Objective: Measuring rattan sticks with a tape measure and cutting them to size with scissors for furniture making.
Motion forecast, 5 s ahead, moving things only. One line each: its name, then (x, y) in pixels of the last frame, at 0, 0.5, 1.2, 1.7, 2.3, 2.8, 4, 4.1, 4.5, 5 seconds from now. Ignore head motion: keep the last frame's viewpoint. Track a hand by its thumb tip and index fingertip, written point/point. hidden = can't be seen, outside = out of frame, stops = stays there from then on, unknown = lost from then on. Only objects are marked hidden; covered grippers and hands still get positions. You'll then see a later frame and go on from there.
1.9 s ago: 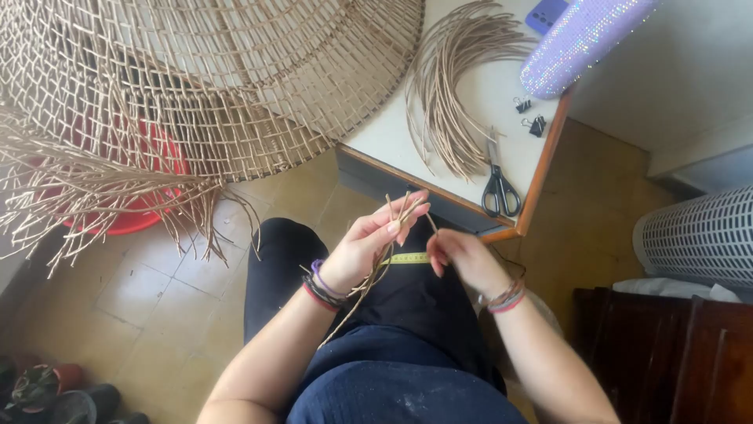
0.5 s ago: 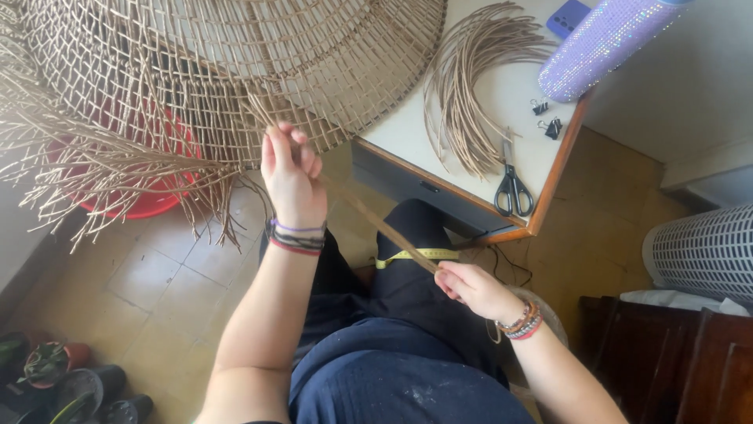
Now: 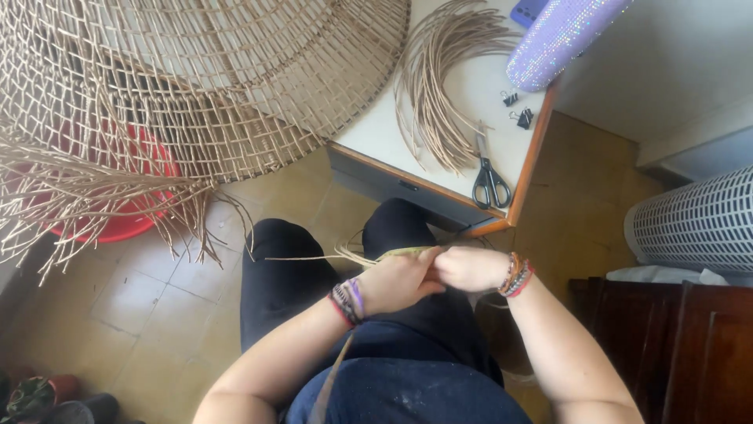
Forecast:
black-handled scissors: (487, 173) (486, 172) (496, 246) (452, 248) (454, 245) (500, 167) (487, 165) stops
small bundle of rattan sticks: (374, 261) (402, 230) (377, 216) (403, 250) (415, 249) (407, 231) (387, 211) (383, 201) (357, 194) (368, 263)
long rattan strand: hidden (480, 233) (461, 222) (471, 230) (461, 229) (462, 229) hidden hidden hidden hidden
left hand: (443, 292)/(439, 247) (411, 230)/(407, 236) (383, 213)/(381, 231) (409, 245)/(401, 265) (419, 251)/(415, 274) (411, 231)/(413, 251) (375, 165)/(391, 173) (356, 145)/(375, 151) (286, 117)/(311, 120) (325, 202)/(265, 173)
right hand: (429, 279)/(445, 281) (480, 199)/(503, 186) (507, 270)/(498, 233) (443, 286)/(441, 256) (455, 273)/(450, 277) (501, 187)/(512, 175) (394, 221)/(386, 233) (395, 220)/(387, 242) (404, 240)/(405, 257) (434, 281)/(449, 296)

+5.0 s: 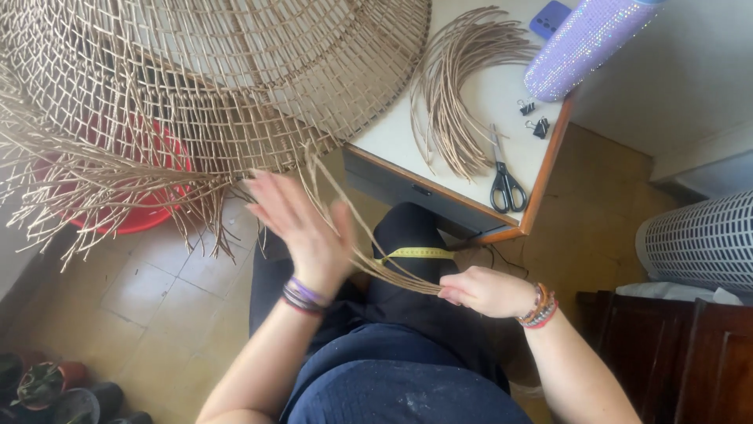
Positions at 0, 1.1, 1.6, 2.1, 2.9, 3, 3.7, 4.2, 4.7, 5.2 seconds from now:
black-handled scissors: (502, 175) (510, 256) (464, 253) (485, 241) (501, 173) stops
small bundle of rattan sticks: (376, 266) (405, 228) (423, 247) (424, 237) (400, 239) (392, 239) (400, 226) (345, 195) (388, 281) (426, 232)
long rattan strand: hidden (474, 208) (483, 224) (471, 229) (448, 238) (438, 236) (408, 218) (436, 216) (462, 215) (487, 214)
left hand: (339, 203)/(283, 173) (408, 229)/(417, 240) (423, 252)/(421, 266) (426, 242)/(426, 265) (408, 237)/(409, 262) (403, 231)/(412, 253) (398, 214)/(417, 220) (266, 123)/(288, 128) (386, 216)/(388, 178) (430, 240)/(423, 246)
right hand: (442, 287)/(456, 303) (504, 273)/(499, 246) (450, 281)/(450, 268) (475, 276)/(455, 247) (452, 219)/(427, 229) (446, 257)/(444, 279) (409, 244)/(412, 256) (414, 254)/(414, 276) (427, 280)/(445, 297) (498, 191)/(512, 176)

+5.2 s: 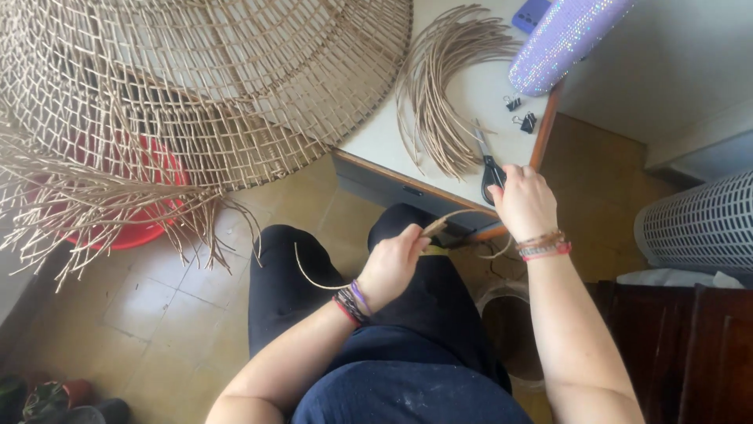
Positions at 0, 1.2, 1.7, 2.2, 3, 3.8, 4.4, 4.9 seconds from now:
black-handled scissors: (489, 167) (447, 253) (446, 255) (503, 171) (494, 172) stops
small bundle of rattan sticks: (421, 233) (414, 251) (417, 261) (414, 252) (386, 216) (330, 204) (369, 287) (408, 231)
long rattan strand: (480, 212) (493, 232) (469, 231) (475, 241) (396, 227) hidden hidden (466, 221)
left hand: (426, 242)/(419, 248) (412, 252)/(402, 268) (416, 265)/(414, 286) (415, 257)/(413, 275) (379, 207)/(396, 207) (228, 136)/(249, 134) (453, 280)/(446, 250) (410, 239)/(407, 244)
right hand: (491, 188)/(505, 172) (440, 287)/(439, 261) (442, 280)/(436, 276) (504, 192)/(513, 182) (402, 241)/(399, 249) (417, 266)/(422, 288) (445, 264)/(455, 274) (491, 191)/(513, 186)

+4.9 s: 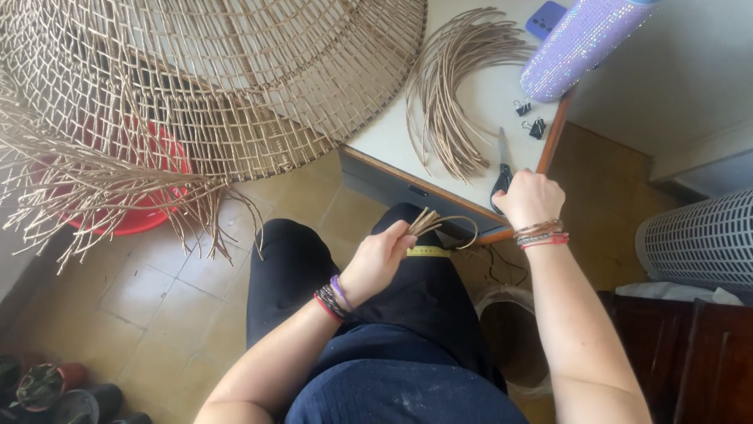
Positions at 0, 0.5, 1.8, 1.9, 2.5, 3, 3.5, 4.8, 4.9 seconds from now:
black-handled scissors: (504, 172) (470, 261) (510, 173) (506, 167) (508, 173) stops
yellow tape measure: (426, 252) (426, 252) (426, 252) (426, 252) (426, 252) (426, 252) (426, 252) (431, 283) (417, 279)
small bundle of rattan sticks: (412, 231) (395, 223) (408, 242) (406, 238) (432, 220) (429, 95) hidden hidden hidden
long rattan strand: (471, 224) (465, 208) (447, 239) (445, 235) (455, 245) (478, 276) (429, 238) (424, 240) (441, 239)
left hand: (413, 239)/(410, 245) (394, 227)/(398, 236) (407, 244)/(411, 263) (408, 240)/(416, 259) (413, 248)/(418, 226) (435, 90)/(423, 63) (415, 182)/(401, 172) (427, 282)/(418, 273) (395, 273)/(381, 276)
right hand: (496, 195)/(518, 192) (478, 305)/(467, 273) (508, 193)/(522, 185) (502, 185)/(516, 174) (502, 192)/(487, 193) (477, 235)/(468, 221) (444, 249)/(427, 257) (434, 251)/(432, 253) (449, 250)/(448, 252)

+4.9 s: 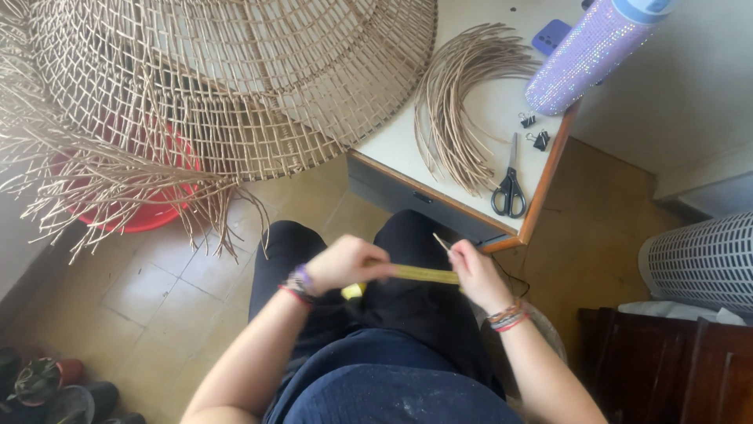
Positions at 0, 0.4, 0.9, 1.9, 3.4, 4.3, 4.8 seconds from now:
black-handled scissors: (511, 181) (511, 181) (511, 181) (511, 181) (511, 181) (509, 180) (545, 226)
yellow tape measure: (418, 273) (409, 287) (403, 262) (395, 227) (392, 238) (424, 266) (424, 266)
long rattan strand: (442, 243) (406, 255) (428, 235) (404, 227) (431, 251) (462, 253) (457, 224)
left hand: (397, 273)/(383, 275) (407, 291)/(401, 283) (372, 235)/(371, 230) (338, 179)/(343, 187) (257, 177)/(263, 174) (391, 256)/(389, 258) (402, 229)/(409, 250)
right hand: (451, 254)/(450, 256) (425, 267)/(424, 277) (443, 251)/(431, 254) (459, 262)/(451, 267) (521, 270)/(514, 271) (504, 199)/(522, 183) (515, 257)/(519, 229)

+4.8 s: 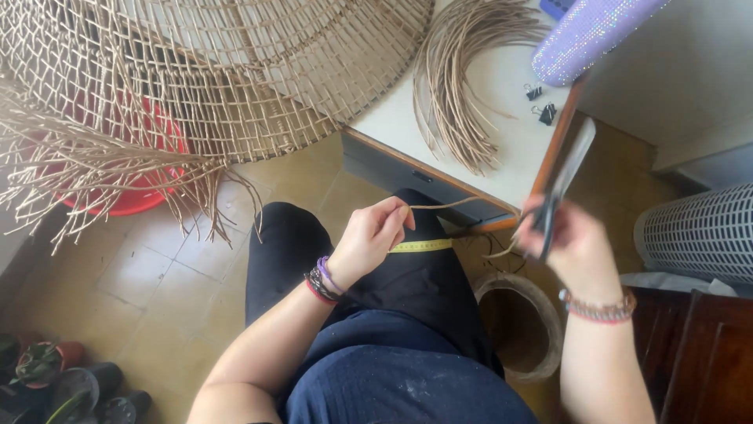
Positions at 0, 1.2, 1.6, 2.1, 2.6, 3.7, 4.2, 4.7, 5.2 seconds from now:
black-handled scissors: (552, 204) (504, 195) (509, 158) stops
long rattan strand: (461, 203) hidden hidden (566, 309) (524, 315) (542, 296) (421, 285) (337, 241) (363, 276)
single rattan stick: hidden (418, 213) (435, 230) (450, 261) (503, 273) (490, 231) (419, 248) (352, 216) (375, 254)
left hand: (403, 209)/(410, 230) (418, 213)/(426, 231) (437, 230)/(453, 226) (529, 275)/(529, 290) (566, 307)/(562, 324) (487, 228)/(498, 243) (413, 233)/(429, 236) (276, 169)/(285, 161) (294, 186)/(235, 159)
right hand: (519, 236)/(524, 207) (489, 222)/(503, 195) (507, 178)/(517, 164) (584, 313)/(587, 305) (480, 316)/(486, 309) (508, 289)/(520, 264) (441, 269)/(421, 270) (420, 258)/(415, 257) (449, 260)/(441, 266)

